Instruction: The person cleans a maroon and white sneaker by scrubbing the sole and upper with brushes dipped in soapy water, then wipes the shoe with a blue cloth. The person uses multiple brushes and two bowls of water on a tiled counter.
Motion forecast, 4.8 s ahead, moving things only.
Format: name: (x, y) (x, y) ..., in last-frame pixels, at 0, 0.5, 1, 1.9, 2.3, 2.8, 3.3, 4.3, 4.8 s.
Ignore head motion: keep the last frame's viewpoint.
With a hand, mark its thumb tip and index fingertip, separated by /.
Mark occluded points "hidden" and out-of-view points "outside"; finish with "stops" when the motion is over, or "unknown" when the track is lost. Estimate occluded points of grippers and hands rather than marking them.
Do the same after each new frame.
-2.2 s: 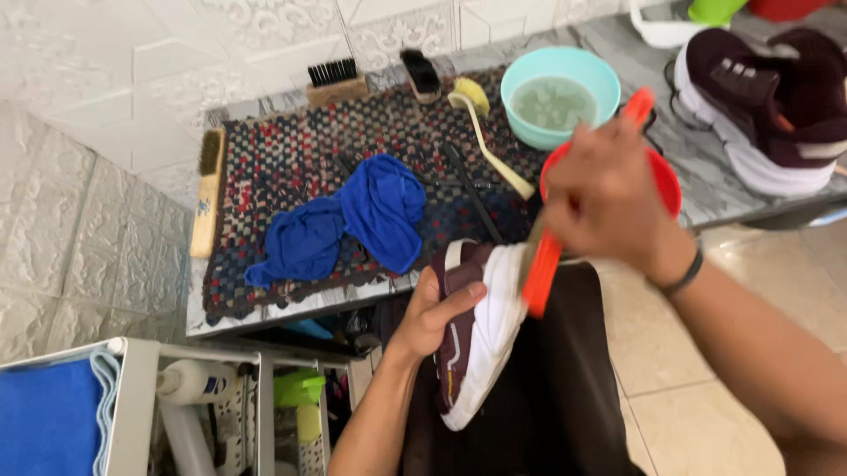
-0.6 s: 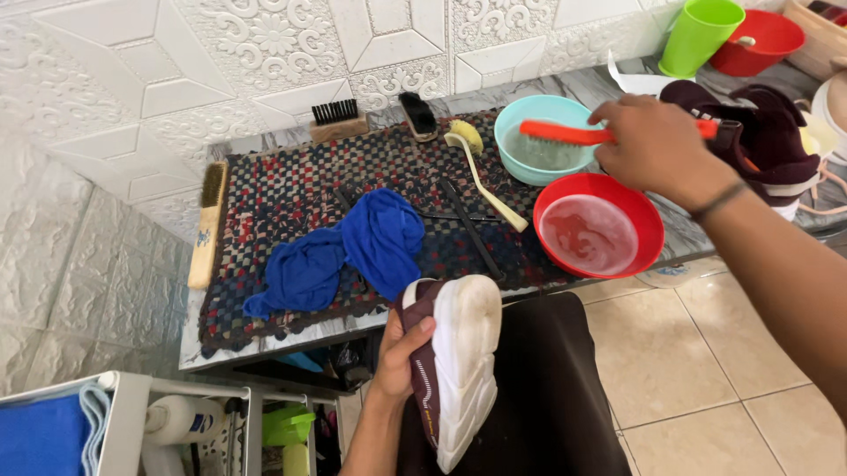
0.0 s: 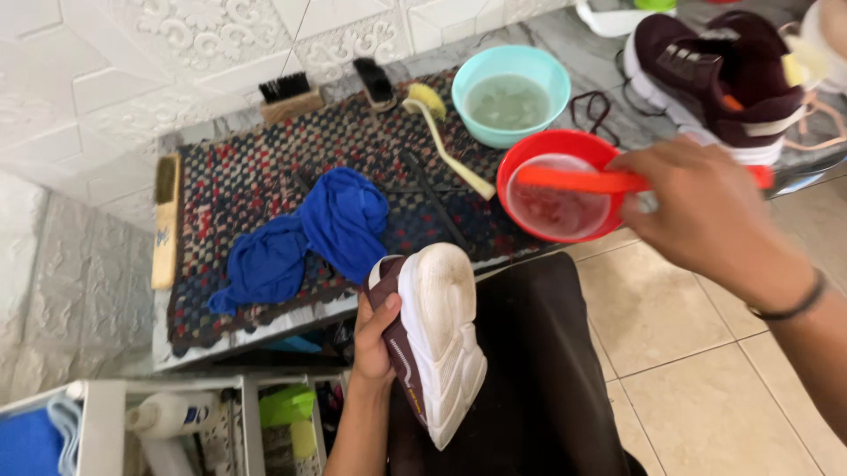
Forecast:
maroon and white sneaker: (434, 338) (457, 371) (472, 387) (471, 379) (462, 380) (475, 392) (475, 379) (467, 370) (455, 368)
orange long-handled scrub brush: (641, 180) (587, 334) (567, 304) (564, 322) (567, 303) (551, 268) (545, 204) (516, 220) (521, 242)
left hand: (399, 304)/(409, 270) (436, 327)/(450, 308) (469, 351)/(476, 353) (477, 373)/(481, 337) (456, 367)/(463, 353) (455, 325)/(481, 298) (450, 303)/(471, 296) (448, 288)/(464, 283) (427, 297)/(460, 292)
right hand: (636, 213)/(619, 174) (562, 330)/(551, 327) (554, 295)/(559, 319) (545, 306)/(555, 336) (558, 304)/(555, 306) (531, 279)/(545, 294) (527, 218)/(535, 231) (489, 237)/(502, 240) (495, 254)/(522, 266)

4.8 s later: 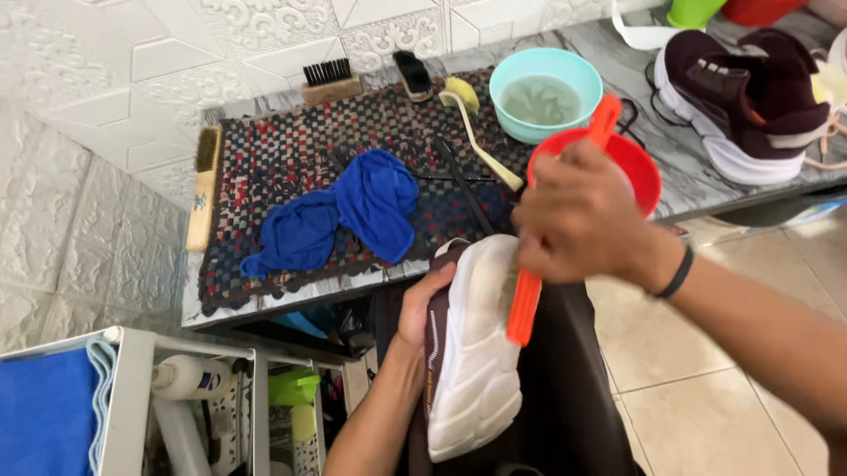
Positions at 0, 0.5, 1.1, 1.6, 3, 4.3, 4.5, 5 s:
maroon and white sneaker: (475, 346) (476, 343) (437, 283) (433, 250) (436, 236) (413, 232) stops
orange long-handled scrub brush: (557, 219) (560, 218) (636, 59) (617, 84) (682, 172) (492, 97) (478, 128) (483, 94)
left hand: (453, 276)/(485, 275) (451, 270)/(480, 266) (395, 209)/(416, 199) (388, 175)/(408, 176) (407, 154)/(431, 195) (394, 162)/(406, 193) (394, 161)/(404, 190) (395, 160)/(390, 196)
right hand: (530, 229)/(556, 242) (543, 220)/(550, 238) (587, 65)/(613, 64) (602, 107)/(597, 84) (669, 202)/(651, 159) (487, 111)/(496, 115) (451, 155)/(474, 157) (482, 99)/(493, 105)

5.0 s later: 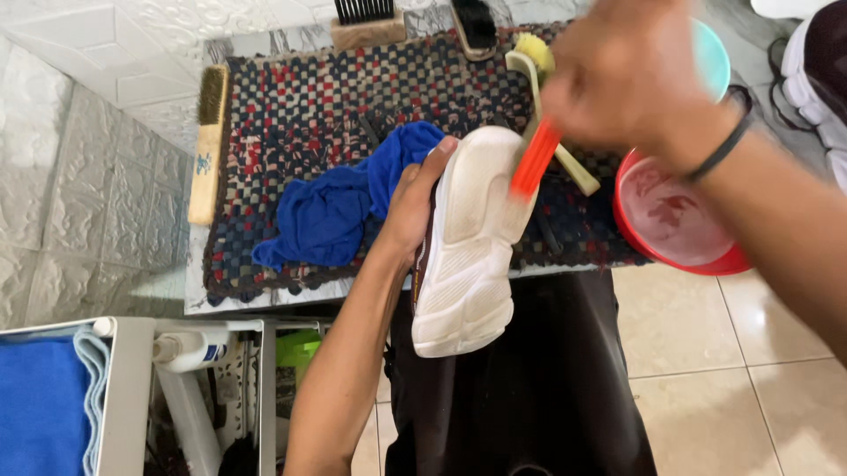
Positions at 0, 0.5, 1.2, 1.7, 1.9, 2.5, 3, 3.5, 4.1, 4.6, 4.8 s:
orange long-handled scrub brush: (584, 73) (590, 64) (570, 99) (589, 54) (611, 30) (621, 45) (598, 72) (581, 131) (606, 104) (575, 132) (586, 73)
left hand: (454, 150)/(442, 196) (454, 150)/(457, 192) (454, 150)/(475, 176) (452, 148)/(475, 166) (453, 148)/(477, 176) (453, 147)/(472, 175) (469, 139)/(466, 186) (464, 136)/(467, 185) (448, 149)/(456, 186) (450, 149)/(470, 175) (448, 148)/(468, 173)
right hand: (581, 79)/(594, 91) (575, 76)/(596, 91) (524, 131)/(547, 144) (559, 89)/(570, 107) (577, 51)/(606, 66) (586, 64)/(613, 80) (561, 102)/(573, 110) (555, 155)/(562, 163) (571, 120)/(584, 130) (532, 154)/(556, 168) (563, 97)/(569, 113)

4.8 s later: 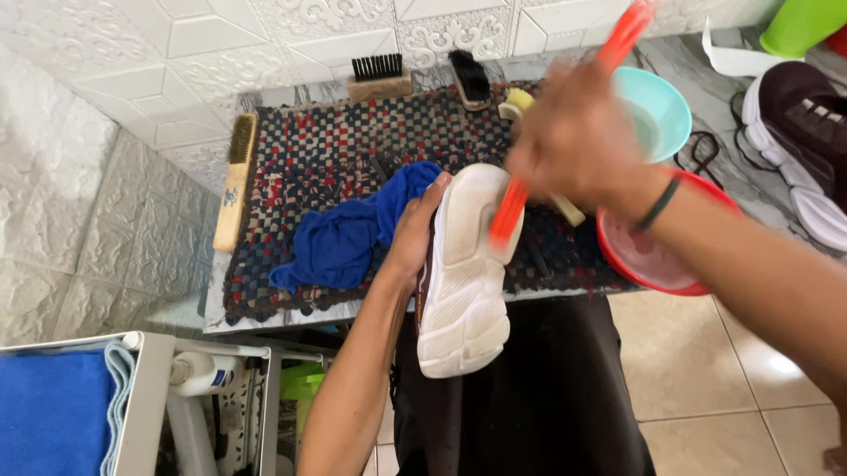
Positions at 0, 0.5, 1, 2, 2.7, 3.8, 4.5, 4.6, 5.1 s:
orange long-handled scrub brush: (562, 124) (566, 87) (556, 80) (602, 72) (722, 74) (804, 221) (766, 249) (766, 250) (769, 257)
left hand: (447, 185)/(465, 208) (451, 188)/(475, 206) (452, 188)/(467, 215) (453, 197)/(451, 229) (452, 197)/(465, 229) (450, 196)/(461, 229) (449, 194)/(457, 224) (446, 192)/(478, 210) (449, 195)/(463, 225)
right hand: (544, 143)/(550, 157) (535, 109)/(553, 111) (521, 96)/(544, 101) (554, 75)/(582, 82) (670, 60)/(694, 93) (767, 248)/(772, 211) (743, 278)/(745, 253) (740, 280)/(742, 248) (747, 283)/(749, 247)

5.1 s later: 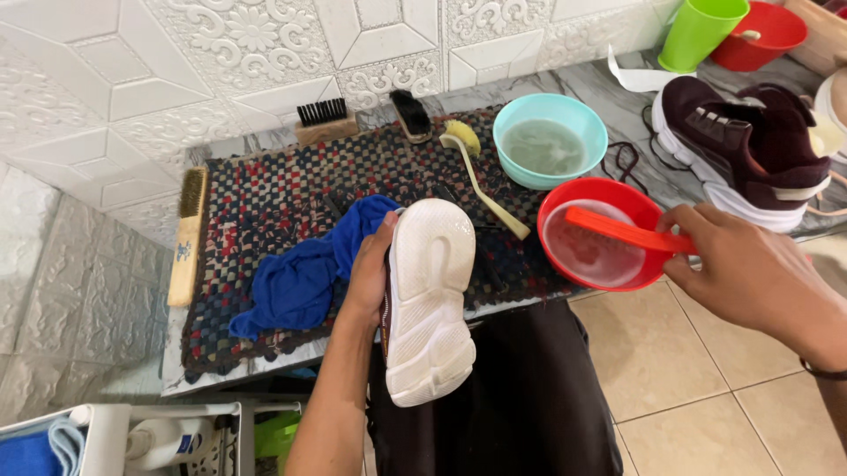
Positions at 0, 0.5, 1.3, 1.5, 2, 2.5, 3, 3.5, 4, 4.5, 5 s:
orange long-handled scrub brush: (684, 245) (685, 248) (522, 163) (476, 131) (461, 129) (457, 156) (477, 178) (495, 137) (500, 116) (478, 164) (458, 199)
left hand: (395, 223)/(412, 249) (395, 221)/(400, 256) (407, 209)/(427, 233) (412, 208)/(428, 230) (414, 205)/(430, 232) (412, 208)/(415, 242) (408, 211)/(432, 227) (407, 211)/(429, 222) (406, 211)/(427, 226) (405, 213)/(427, 228) (410, 207)/(415, 245)
right hand: (670, 270)/(668, 238) (664, 279)/(661, 236) (479, 188)/(516, 189) (447, 165)/(477, 166) (442, 153)/(469, 160) (439, 184)/(460, 192) (453, 201)/(471, 214) (477, 159)/(490, 168) (482, 134)/(498, 139) (468, 180)/(473, 197) (431, 227)/(448, 233)

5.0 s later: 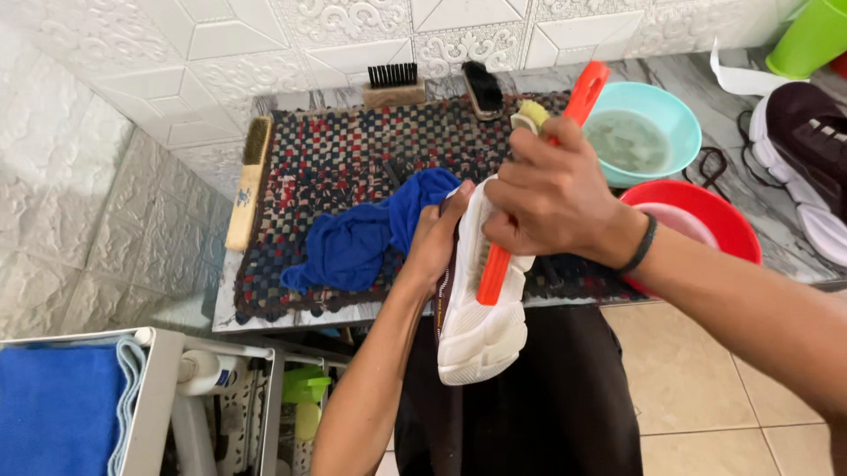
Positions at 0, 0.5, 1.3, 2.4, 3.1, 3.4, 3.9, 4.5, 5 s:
maroon and white sneaker: (483, 280) (487, 278) (487, 278) (489, 281) (490, 286) (494, 292) (491, 340) (532, 384) (500, 363)
orange long-handled scrub brush: (537, 182) (562, 131) (583, 103) (582, 109) (620, 92) (637, 110) (605, 187) (632, 234) (629, 236)
left hand: (479, 184)/(477, 224) (471, 191)/(484, 217) (473, 194)/(488, 217) (472, 201)/(448, 240) (470, 207)/(451, 244) (469, 216)/(450, 253) (464, 292)/(490, 268) (516, 322)/(562, 308) (448, 303)/(485, 275)
right hand: (503, 208)/(520, 217) (551, 155)/(552, 167) (554, 114)/(569, 125) (546, 109)/(584, 141) (580, 89)/(609, 124) (599, 102)/(631, 144) (580, 171)/(600, 184) (622, 217)/(619, 218) (609, 220)/(625, 251)

